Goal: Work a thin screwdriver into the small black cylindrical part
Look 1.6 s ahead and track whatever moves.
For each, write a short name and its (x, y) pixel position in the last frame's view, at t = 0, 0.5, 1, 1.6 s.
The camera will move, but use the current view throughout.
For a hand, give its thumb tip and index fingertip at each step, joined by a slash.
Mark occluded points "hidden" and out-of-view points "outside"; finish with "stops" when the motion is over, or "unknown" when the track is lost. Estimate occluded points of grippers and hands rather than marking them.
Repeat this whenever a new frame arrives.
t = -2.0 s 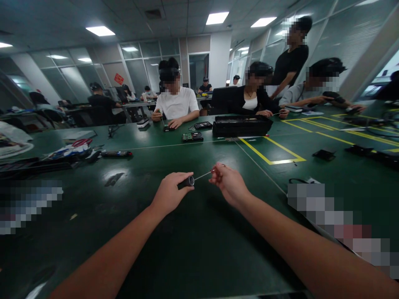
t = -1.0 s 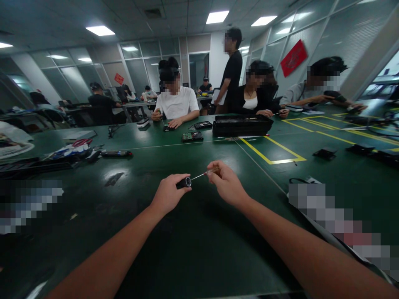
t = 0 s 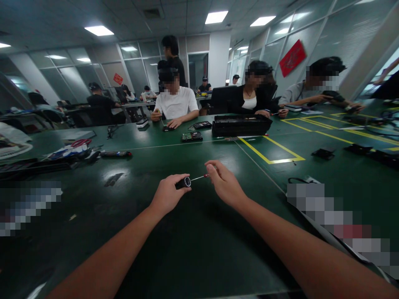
thin screwdriver: (204, 177) (211, 173) (211, 165) (204, 171)
small metal ring: hidden (192, 181) (193, 193) (193, 192)
left hand: (188, 188)/(190, 174) (191, 189)/(194, 175) (186, 181)/(187, 170) (195, 196)/(195, 192)
right hand: (209, 167)/(204, 166) (218, 159)/(216, 167) (213, 163)/(212, 161) (207, 168)/(205, 167)

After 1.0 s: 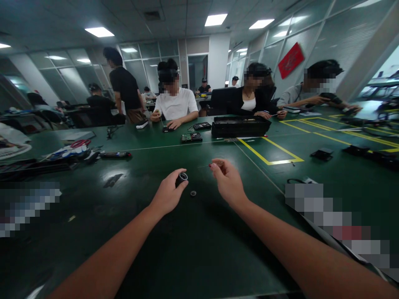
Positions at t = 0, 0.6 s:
thin screwdriver: (211, 166) (204, 172)
left hand: (186, 181)/(187, 170) (195, 197)/(195, 193)
right hand: (213, 163)/(211, 162) (207, 169)/(205, 167)

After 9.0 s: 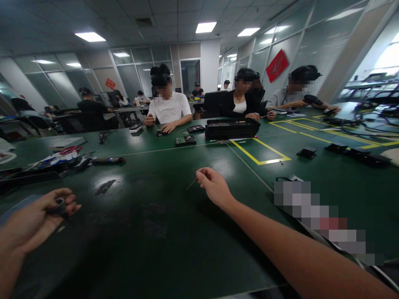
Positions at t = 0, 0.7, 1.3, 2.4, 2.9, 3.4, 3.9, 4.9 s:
thin screwdriver: (196, 180) (206, 180) (195, 177) (196, 183) (197, 182) (197, 182) (197, 182) (195, 178)
right hand: (198, 173)/(195, 175) (205, 166)/(206, 174) (198, 172)/(197, 174) (197, 175)/(192, 171) (200, 172)/(196, 173) stops

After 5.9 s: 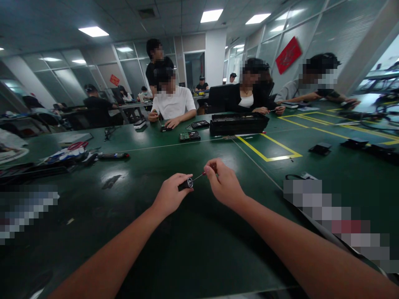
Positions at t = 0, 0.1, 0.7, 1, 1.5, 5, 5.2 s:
small black cylindrical part with silver rim: (186, 184) (186, 183) (186, 182) hidden hidden hidden (88, 195)
thin screwdriver: (203, 174) (206, 173) (216, 161) (215, 159) (212, 159) hidden hidden
small dark round insert: (190, 183) (198, 184) (207, 187) (206, 185) (185, 172) hidden hidden
left hand: (191, 188)/(194, 175) (191, 188)/(194, 175) (196, 181)/(194, 181) (207, 189)/(208, 184) (183, 172)/(187, 170) unknown
right hand: (207, 166)/(205, 169) (209, 165)/(207, 168) (213, 161)/(210, 155) (213, 163)/(208, 157) (212, 164)/(207, 157) (204, 169)/(200, 163) (200, 171)/(197, 168)

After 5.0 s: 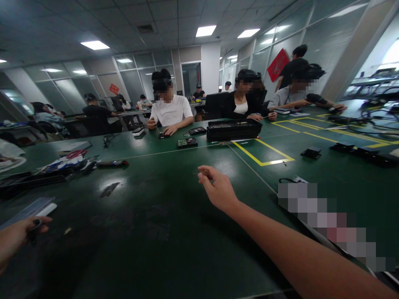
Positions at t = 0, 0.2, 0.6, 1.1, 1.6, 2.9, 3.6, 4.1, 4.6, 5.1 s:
small black cylindrical part with silver rim: hidden (86, 204) (173, 179) (179, 189) (180, 189) (179, 190) (178, 189) (181, 189) stops
right hand: (200, 175)/(197, 170) (196, 177)/(194, 174) (201, 174)/(201, 180) (202, 175)/(198, 173) (200, 175)/(198, 177) (198, 178)/(194, 172) (195, 183)/(192, 178) (206, 168)/(203, 176) (206, 168)/(204, 176) (205, 166)/(210, 182)

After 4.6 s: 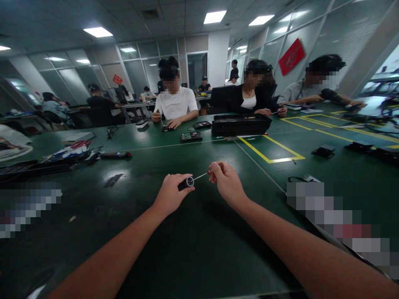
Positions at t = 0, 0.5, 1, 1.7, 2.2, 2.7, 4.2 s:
right hand: (212, 162)/(209, 170) (211, 160)/(216, 177) (206, 164)/(215, 181) (209, 167)/(203, 168) (211, 166)/(205, 165) (209, 169)/(207, 166) (210, 165)/(206, 170)

